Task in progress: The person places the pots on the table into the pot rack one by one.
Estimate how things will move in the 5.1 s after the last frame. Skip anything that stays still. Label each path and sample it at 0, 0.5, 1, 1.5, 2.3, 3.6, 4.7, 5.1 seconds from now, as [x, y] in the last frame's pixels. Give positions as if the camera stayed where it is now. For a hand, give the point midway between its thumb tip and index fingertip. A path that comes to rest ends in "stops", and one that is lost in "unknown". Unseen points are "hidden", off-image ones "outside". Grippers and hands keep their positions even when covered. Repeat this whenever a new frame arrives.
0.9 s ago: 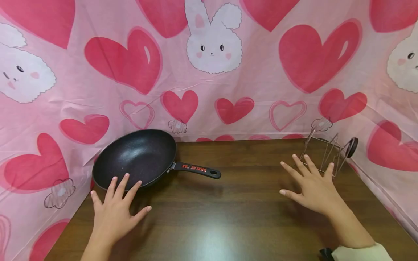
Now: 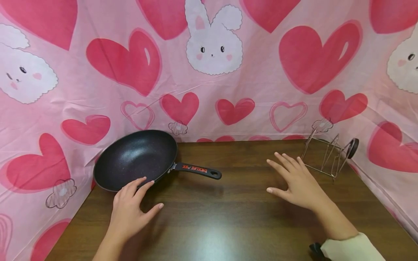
black wok with handle: [137, 160] [137, 160] [137, 160] [137, 160] [137, 160] [141, 158] [132, 153] [130, 148]
left hand: [156, 196] [169, 194] [179, 191] [185, 187] [184, 173] [183, 177] [187, 186] [195, 189]
right hand: [269, 176] [257, 175] [241, 173] [225, 174] [215, 182] [202, 195] [209, 214] [215, 217]

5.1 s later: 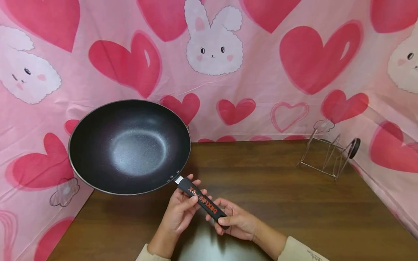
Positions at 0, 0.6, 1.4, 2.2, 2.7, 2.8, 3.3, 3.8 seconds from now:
black wok with handle: [131, 148] [147, 130] [213, 108] [307, 84] [348, 83] [350, 85] [353, 99] [352, 113]
left hand: [195, 188] [201, 194] [237, 192] [281, 173] [313, 168] [316, 168] [323, 174] [322, 179]
right hand: [215, 217] [206, 226] [227, 225] [260, 200] [286, 195] [289, 195] [297, 197] [296, 201]

